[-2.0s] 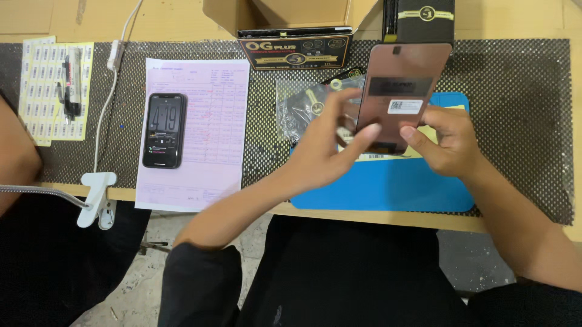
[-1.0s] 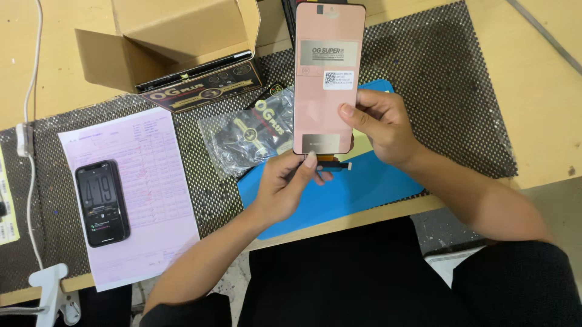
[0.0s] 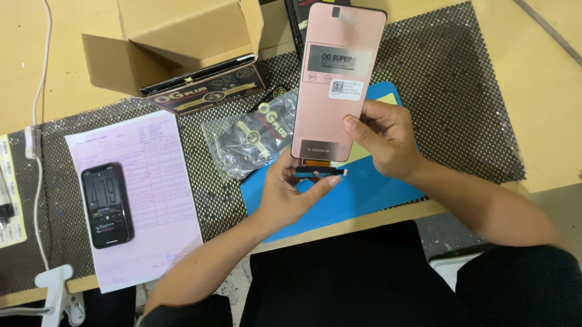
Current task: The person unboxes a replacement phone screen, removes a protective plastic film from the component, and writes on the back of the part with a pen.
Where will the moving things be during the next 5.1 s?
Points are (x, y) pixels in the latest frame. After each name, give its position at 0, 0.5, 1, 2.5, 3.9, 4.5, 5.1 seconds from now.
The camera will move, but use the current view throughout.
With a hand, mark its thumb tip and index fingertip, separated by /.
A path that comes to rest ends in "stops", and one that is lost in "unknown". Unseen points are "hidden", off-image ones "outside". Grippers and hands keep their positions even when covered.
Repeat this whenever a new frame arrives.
pink-backed replacement phone screen: (335, 87) (322, 102) (231, 91) (284, 109) (268, 130) stops
left hand: (337, 177)/(324, 153) (297, 159)/(296, 138) (258, 134)/(233, 103) (288, 154)/(284, 125) (251, 145)/(260, 118) stops
right hand: (341, 114)/(339, 131) (334, 133)/(330, 146) (317, 140)/(312, 132) (318, 162)/(320, 160) (313, 167)/(320, 161) (312, 168)/(321, 164) (329, 167)/(304, 151)

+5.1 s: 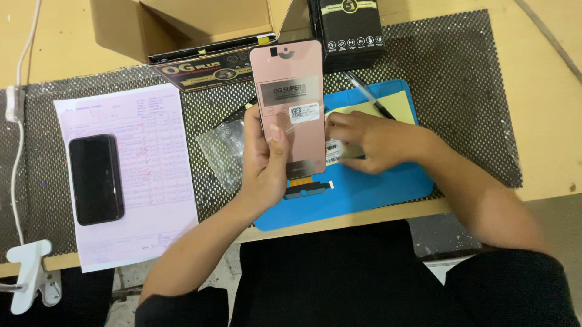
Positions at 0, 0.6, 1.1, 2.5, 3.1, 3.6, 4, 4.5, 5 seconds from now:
pink-backed replacement phone screen: (291, 111) (302, 116) (309, 120) (313, 124) (310, 123) (300, 117) (302, 125) stops
black and clear pen: (372, 98) (372, 98) (372, 98) (372, 98) (372, 98) (380, 103) (403, 101) (371, 126) (372, 118)
small white barcode sticker: hidden (344, 130) (338, 112) (320, 143) (317, 140) (309, 130) (311, 134) (308, 128) (308, 129)
left hand: (271, 129)/(279, 100) (271, 130)/(296, 102) (279, 131)/(303, 106) (292, 147)/(303, 111) (275, 135)/(300, 109) (321, 141)/(288, 104) (277, 114)/(294, 116) (276, 93)/(264, 103) (275, 101)/(264, 106)
right hand: (339, 159)/(316, 140) (348, 122)/(344, 121) (348, 124)/(341, 117) (323, 134)/(329, 118) (328, 131)/(328, 139) (380, 119)/(378, 97) (356, 115)/(348, 105) (316, 122)/(333, 123) (322, 113)/(339, 123)

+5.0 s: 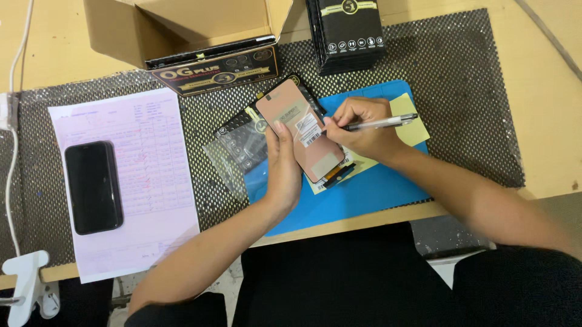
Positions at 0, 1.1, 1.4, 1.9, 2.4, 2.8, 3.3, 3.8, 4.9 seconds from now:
pink-backed replacement phone screen: (300, 131) (298, 129) (299, 128) (299, 129) (308, 123) (325, 129) (362, 87) (360, 91) (357, 100)
black and clear pen: (375, 124) (373, 124) (373, 121) (371, 129) (353, 105) hidden hidden hidden hidden
small white barcode sticker: (311, 135) (310, 134) (310, 134) (310, 135) (319, 132) (331, 144) (362, 104) (362, 107) (350, 115)
left hand: (279, 109)/(266, 113) (274, 115)/(265, 121) (272, 113)/(265, 122) (273, 104)/(266, 113) (310, 134)/(289, 99) (332, 147)/(317, 105) (338, 161)/(347, 166) (332, 164)/(348, 169) (329, 153)/(334, 157)
right hand: (324, 119)/(341, 128) (323, 117)/(340, 128) (324, 115)/(340, 125) (325, 116)/(341, 131) (348, 111)/(359, 93) (339, 127)/(325, 104) (382, 79)/(374, 69) (382, 77)/(374, 68) (369, 105)/(366, 77)

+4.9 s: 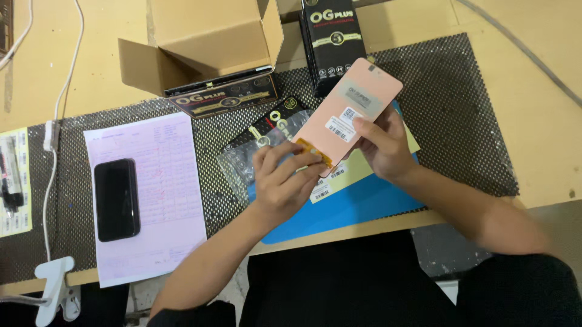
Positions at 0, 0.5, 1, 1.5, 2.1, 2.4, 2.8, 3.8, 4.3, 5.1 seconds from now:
pink-backed replacement phone screen: (346, 116) (360, 122) (320, 107) (334, 112) (368, 81) (387, 157) (401, 156) (377, 83) (366, 113) (302, 179)
clear plastic sleeve: (255, 156) (255, 156) (255, 156) (255, 156) (255, 156) (255, 156) (268, 148) (313, 159) (295, 186) (295, 175)
left hand: (321, 163)/(326, 167) (312, 164)/(322, 172) (268, 135)/(268, 132) (309, 154)/(298, 129) (305, 146)/(295, 122) (326, 167)/(335, 141) (284, 137)/(269, 108) (306, 146)/(297, 124) (308, 148)/(315, 149) (280, 127)/(290, 133)
right hand: (358, 121)/(355, 96) (360, 145)/(365, 105) (359, 101)/(369, 74) (371, 86)/(371, 62) (388, 67)/(404, 35) (404, 128)/(376, 86) (401, 132)/(374, 81) (393, 78)/(429, 48) (381, 99)/(404, 66) (321, 155)/(318, 138)

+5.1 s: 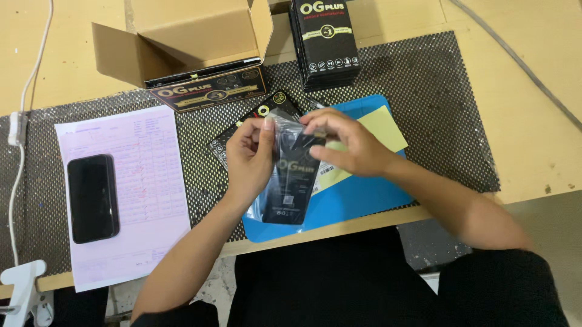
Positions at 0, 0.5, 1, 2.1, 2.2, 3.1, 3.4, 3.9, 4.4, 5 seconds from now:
pink-backed replacement phone screen: (293, 176) (332, 108) (316, 115) (332, 116) (335, 123) (327, 110) (325, 93) (318, 144) (311, 149) (314, 125)
clear plastic sleeve: (289, 173) (336, 99) (325, 107) (341, 115) (345, 122) (332, 110) (336, 91) (322, 144) (314, 152) (317, 128)
small white barcode sticker: hidden hidden hidden hidden hidden hidden (320, 104) (319, 159) (313, 156) (324, 121)
left hand: (270, 122)/(281, 128) (292, 141)/(293, 138) (265, 122)/(268, 117) (278, 137)/(284, 120) (275, 138)/(280, 119) (272, 132)/(275, 124) (278, 128)/(289, 129) (316, 175)/(319, 157) (313, 155)/(315, 143) (249, 117)/(264, 112)
right hand: (312, 151)/(309, 134) (379, 85)/(386, 77) (373, 79)/(384, 77) (398, 75)/(390, 76) (402, 80)/(392, 80) (374, 93)/(364, 54) (376, 67)/(376, 43) (338, 107)/(334, 85) (317, 169)/(306, 104) (339, 111)/(314, 98)

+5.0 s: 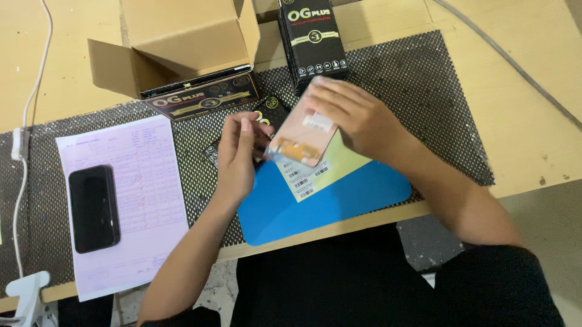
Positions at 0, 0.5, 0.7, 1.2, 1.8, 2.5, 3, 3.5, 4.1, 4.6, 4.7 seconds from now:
pink-backed replacement phone screen: (307, 127) (381, 56) (380, 67) (366, 76) (313, 93) hidden hidden hidden hidden hidden hidden
clear plastic sleeve: (306, 129) (387, 56) (386, 67) (372, 77) (322, 87) hidden hidden hidden hidden hidden hidden
black OG Plus bubble pouch: (255, 132) (272, 140) (279, 149) (268, 149) (262, 146) (275, 133) (157, 79) (188, 86) (197, 108) (196, 87) (193, 79)
black OG Plus bubble pouch: (315, 35) (315, 35) (315, 35) (315, 35) (315, 35) (315, 35) (315, 35) (315, 35) (320, 33) (345, 30) (351, 22)
open OG Plus cardboard box: (189, 64) (189, 64) (189, 64) (189, 64) (189, 64) (189, 64) (189, 64) (181, 65) (186, 74) (188, 54) (186, 49)
left hand: (243, 122)/(258, 117) (302, 159)/(264, 105) (309, 155)/(281, 118) (319, 161)/(276, 111) (309, 153)/(254, 115) (281, 140)/(242, 89) (171, 92)/(185, 76) (177, 78)/(194, 73) (257, 111)/(231, 80) (238, 88)/(215, 59) (234, 87)/(211, 60)
right hand: (331, 113)/(305, 102) (357, 90)/(357, 109) (352, 92)/(354, 97) (347, 110)/(345, 90) (345, 101)/(364, 58) (318, 129)/(319, 105) (332, 92)/(335, 64) (335, 77)/(335, 54) (346, 63)/(356, 38) (370, 60)/(376, 35) (374, 60)/(386, 33)

